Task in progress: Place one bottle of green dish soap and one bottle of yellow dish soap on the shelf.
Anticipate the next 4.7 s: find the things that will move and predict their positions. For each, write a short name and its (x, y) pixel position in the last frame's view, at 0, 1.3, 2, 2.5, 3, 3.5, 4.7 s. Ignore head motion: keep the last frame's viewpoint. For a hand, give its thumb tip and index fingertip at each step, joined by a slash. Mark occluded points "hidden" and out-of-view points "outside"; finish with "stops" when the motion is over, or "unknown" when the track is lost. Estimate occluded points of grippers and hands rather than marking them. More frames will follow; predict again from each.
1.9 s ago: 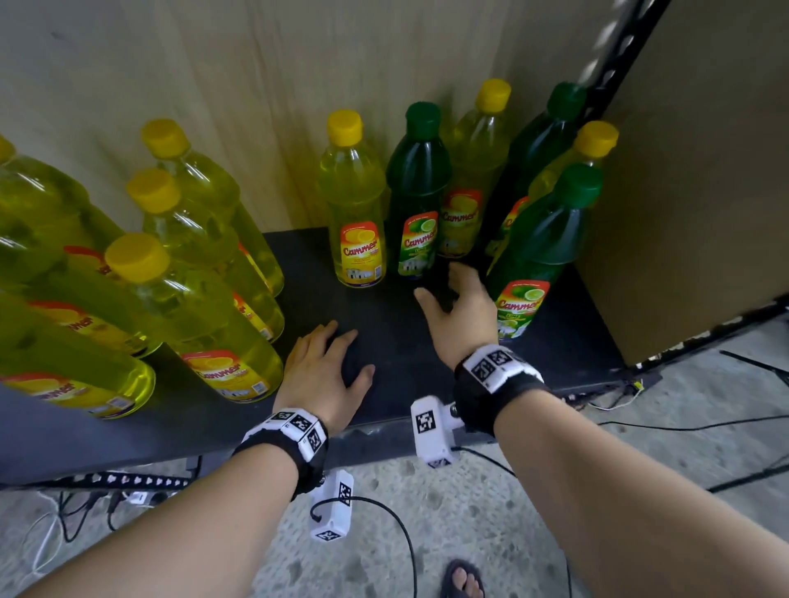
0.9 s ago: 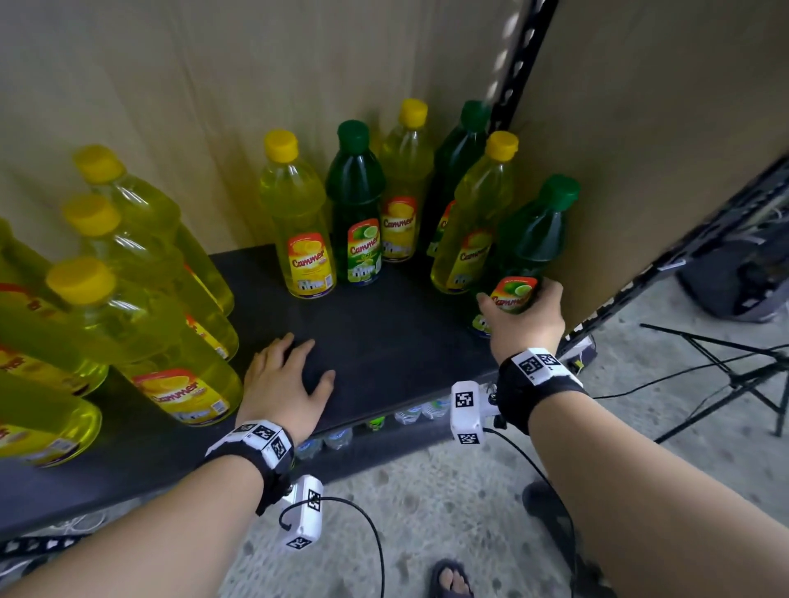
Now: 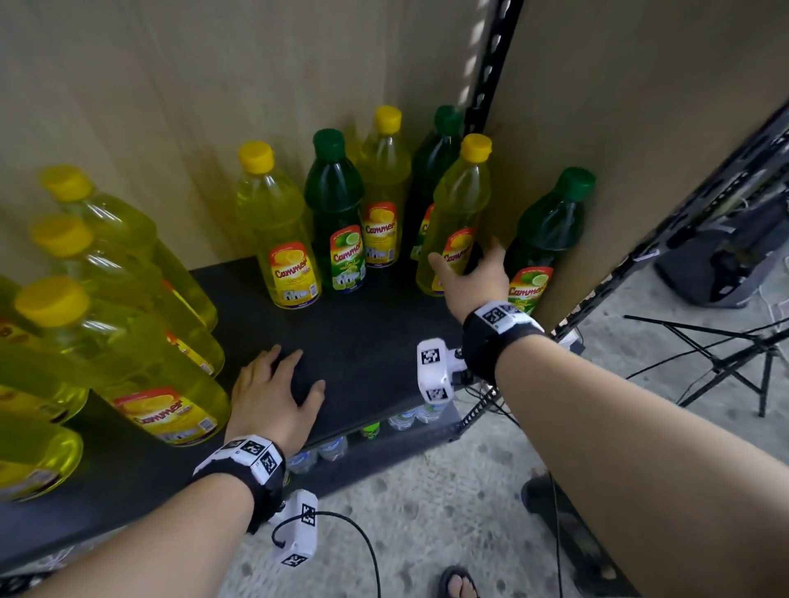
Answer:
yellow dish soap bottle: (456, 216) (354, 259) (298, 262) (288, 260) stops
left hand: (317, 381)/(294, 351) (301, 363)/(287, 340) (300, 342)/(282, 323) (301, 343)/(270, 316) (300, 337)/(270, 307) (301, 340)/(276, 313) (298, 340)/(274, 313)
right hand: (433, 251)/(489, 234) (360, 339)/(364, 313) (329, 330)/(327, 299) (322, 330)/(323, 304) (320, 332)/(326, 297) stops

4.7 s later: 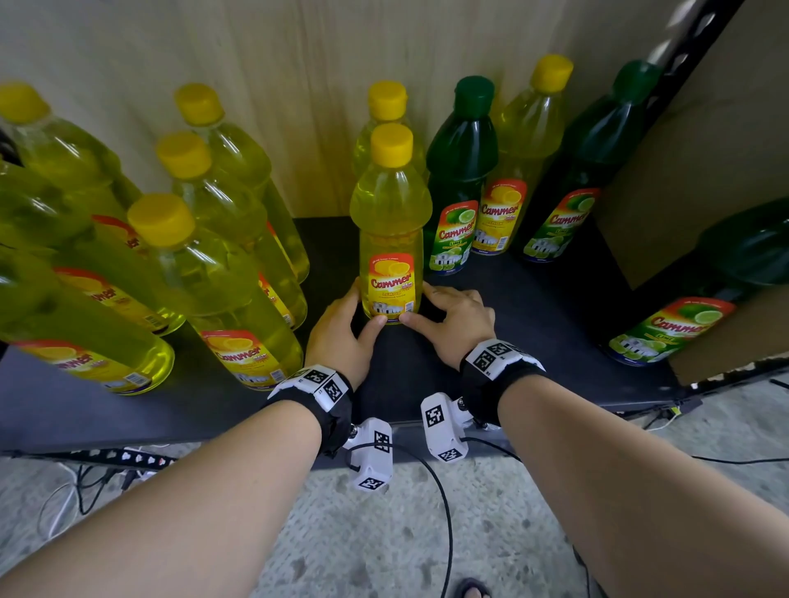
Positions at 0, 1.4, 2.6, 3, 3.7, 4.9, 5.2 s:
yellow dish soap bottle: (520, 155) (516, 161) (535, 206) (519, 245) (506, 256) (401, 280) (398, 281)
left hand: (381, 314)/(363, 279) (394, 315)/(365, 282) (394, 315)/(370, 280) (393, 314)/(367, 278) (397, 313)/(366, 282) (398, 365)/(375, 316) (395, 363)/(373, 317)
right hand: (404, 311)/(420, 273) (508, 128)/(547, 125) (530, 159)/(587, 155) (510, 201)/(553, 211) (485, 266)/(511, 224) (402, 354)/(406, 312) (405, 368)/(417, 325)

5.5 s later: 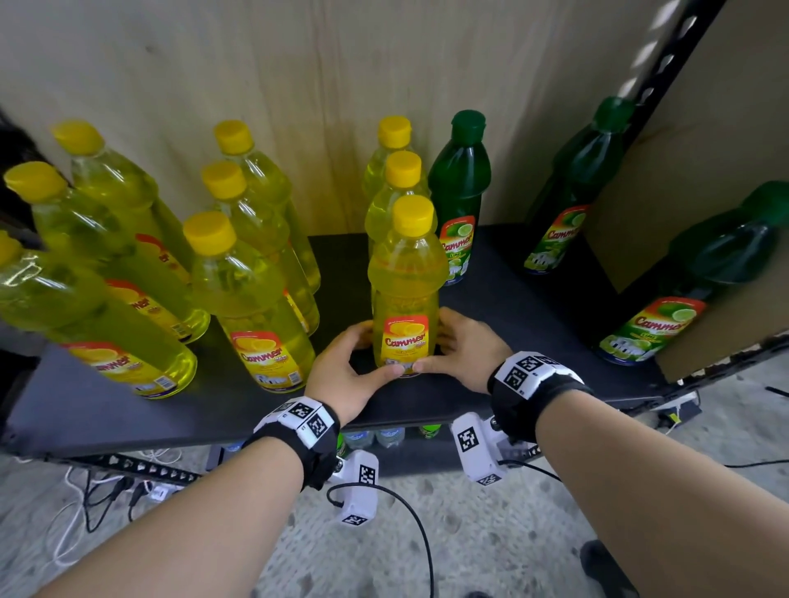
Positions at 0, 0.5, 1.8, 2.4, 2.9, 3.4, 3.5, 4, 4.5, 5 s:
green dish soap bottle: (693, 275) (693, 275) (693, 275) (693, 275) (663, 261) (633, 223) (635, 215) (677, 186) stops
green dish soap bottle: (577, 186) (577, 186) (577, 186) (577, 186) (577, 186) (577, 186) (577, 186) (577, 186) (568, 180) (548, 183)
left hand: (404, 365)/(380, 323) (401, 364)/(379, 321) (403, 369)/(376, 326) (472, 405)/(466, 375) (517, 381)/(505, 344) stops
right hand: (410, 366)/(418, 327) (408, 365)/(414, 324) (415, 368)/(421, 324) (592, 362)/(623, 356) (602, 328)/(649, 316) (595, 287)/(639, 266) (593, 279)/(636, 263) (574, 157)/(622, 120) (565, 137)/(591, 129) (550, 126)/(562, 128)

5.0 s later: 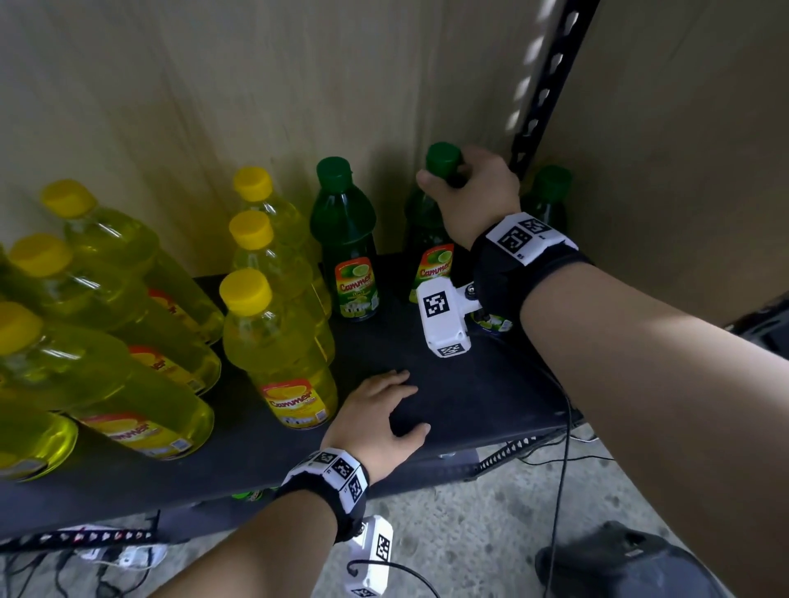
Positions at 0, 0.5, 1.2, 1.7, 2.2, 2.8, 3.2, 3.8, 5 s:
green dish soap bottle: (433, 223) (430, 223) (426, 220) (415, 225) (415, 224) (415, 217) stops
green dish soap bottle: (346, 239) (346, 239) (346, 239) (346, 239) (346, 239) (345, 241) (349, 255) (397, 280) (415, 266)
left hand: (427, 420)/(419, 382) (428, 423)/(419, 383) (427, 422)/(401, 366) (428, 424)/(402, 369) (427, 426)/(402, 372) (394, 448)/(390, 409) (376, 457)/(378, 421) (377, 454)/(378, 419) (411, 340)/(384, 309)
right hand: (425, 167)/(443, 166) (408, 254)/(440, 225) (404, 288)/(434, 261) (404, 299)/(427, 261) (400, 303)/(432, 260) (337, 226)/(348, 190) (325, 261)/(357, 207) (383, 274)/(410, 230) (427, 342)/(441, 311)

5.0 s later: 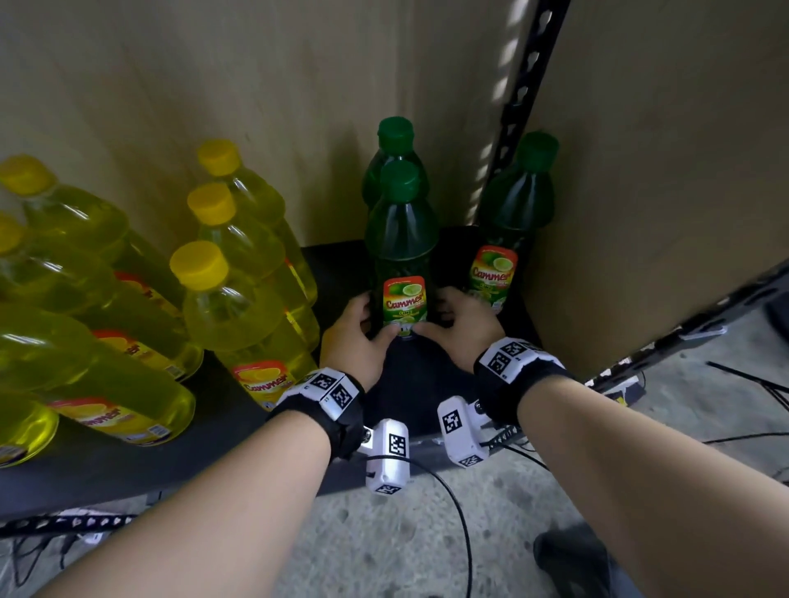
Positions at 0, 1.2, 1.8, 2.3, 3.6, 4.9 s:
green dish soap bottle: (510, 222) (510, 222) (510, 222) (510, 222) (509, 233) (434, 300)
left hand: (397, 324)/(369, 293) (400, 323)/(372, 291) (399, 322)/(372, 290) (400, 324)/(372, 289) (397, 378)/(387, 334) (412, 376)/(393, 338)
right hand: (413, 325)/(429, 293) (421, 322)/(436, 301) (420, 322)/(436, 300) (421, 324)/(436, 305) (460, 291)/(522, 272) (434, 377)/(439, 328)

